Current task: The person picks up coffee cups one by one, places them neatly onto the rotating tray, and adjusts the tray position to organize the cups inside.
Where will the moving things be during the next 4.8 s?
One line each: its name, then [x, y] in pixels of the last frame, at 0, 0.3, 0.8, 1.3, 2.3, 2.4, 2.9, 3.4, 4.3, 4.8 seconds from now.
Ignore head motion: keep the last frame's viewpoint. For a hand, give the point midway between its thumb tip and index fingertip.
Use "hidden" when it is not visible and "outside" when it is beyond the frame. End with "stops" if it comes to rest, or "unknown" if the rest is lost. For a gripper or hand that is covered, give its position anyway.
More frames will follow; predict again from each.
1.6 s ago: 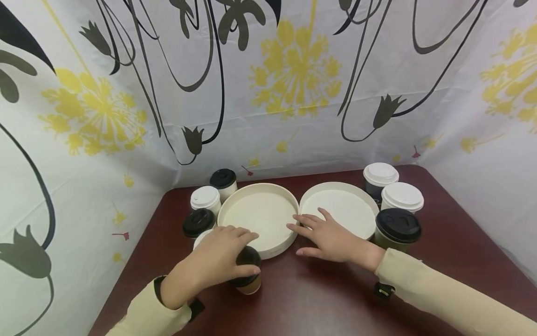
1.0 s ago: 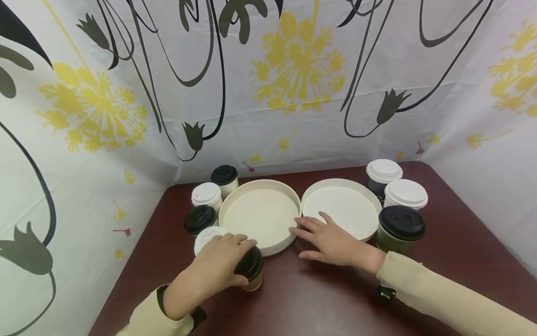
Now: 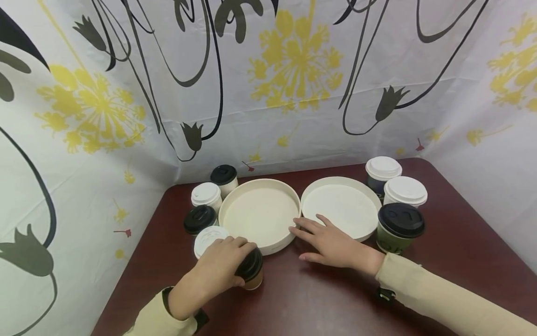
brown paper cup with black lid: [249, 268] [250, 268] [251, 267] [255, 262] [261, 248] [260, 244] [256, 230] [259, 222] [260, 226] [261, 228]
left hand: [254, 266] [255, 266] [257, 265] [260, 259] [266, 241] [266, 238] [263, 223] [265, 217] [267, 221] [267, 224]

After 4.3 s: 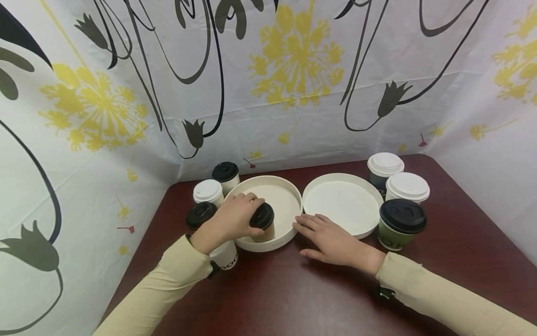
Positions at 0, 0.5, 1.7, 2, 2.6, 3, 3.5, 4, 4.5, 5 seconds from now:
brown paper cup with black lid: [261, 221] [263, 223] [263, 224] [246, 220] stops
left hand: [268, 217] [268, 220] [269, 220] [270, 218] [297, 257] [294, 261] [290, 255] [283, 258] [288, 258] [293, 253]
right hand: [302, 238] [302, 238] [303, 238] [303, 239] [302, 241] [300, 244] [300, 244] [305, 237] [301, 242] [297, 248]

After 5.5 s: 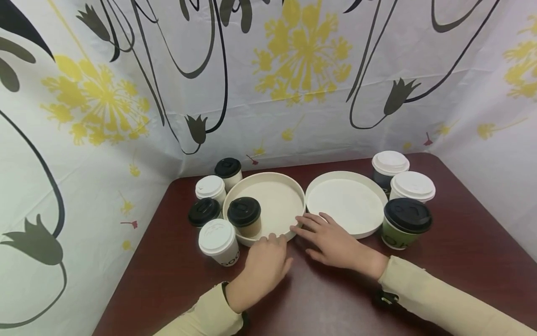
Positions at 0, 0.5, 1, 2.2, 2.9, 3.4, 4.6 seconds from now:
left hand: [290, 252] [286, 250] [296, 250] [290, 253] [286, 255] [291, 256] [277, 247]

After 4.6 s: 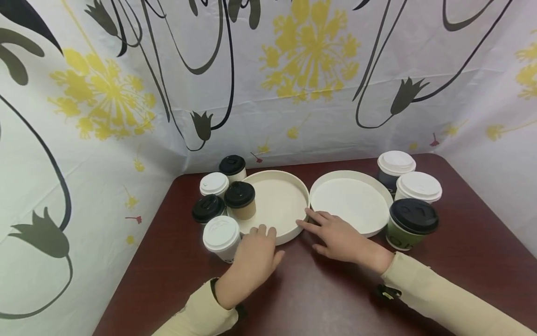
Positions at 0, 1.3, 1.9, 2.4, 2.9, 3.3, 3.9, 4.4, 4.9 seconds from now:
white printed cup with white lid: [222, 238] [228, 241] [229, 240] [230, 240] [231, 241] [233, 239] [236, 234] [240, 230] [250, 218]
left hand: [281, 245] [235, 232] [235, 232] [235, 231] [236, 233] [238, 230] [241, 225] [246, 221] [255, 211]

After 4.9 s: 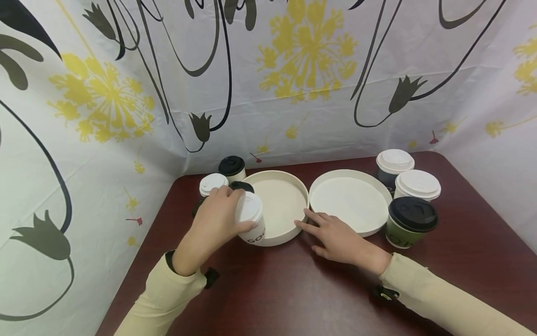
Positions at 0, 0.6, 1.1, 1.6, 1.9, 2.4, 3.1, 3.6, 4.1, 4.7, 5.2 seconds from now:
white printed cup with white lid: [249, 218] [258, 211] [260, 216] [260, 216] [261, 216] [260, 216] [259, 216] [259, 216] [242, 213] stops
left hand: [254, 211] [262, 205] [264, 211] [265, 212] [265, 212] [264, 212] [264, 210] [265, 211] [298, 237] [297, 250] [290, 251]

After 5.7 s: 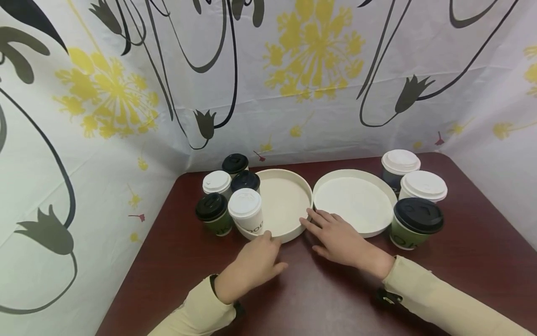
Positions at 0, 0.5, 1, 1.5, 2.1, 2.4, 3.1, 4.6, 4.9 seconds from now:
green paper cup with black lid: [215, 214] [215, 214] [215, 214] [220, 213] [221, 214] [221, 214] [220, 215] [222, 231] [226, 233]
left hand: [286, 258] [281, 257] [259, 232] [223, 200] [221, 206] [221, 206] [220, 204] [223, 222] [228, 224]

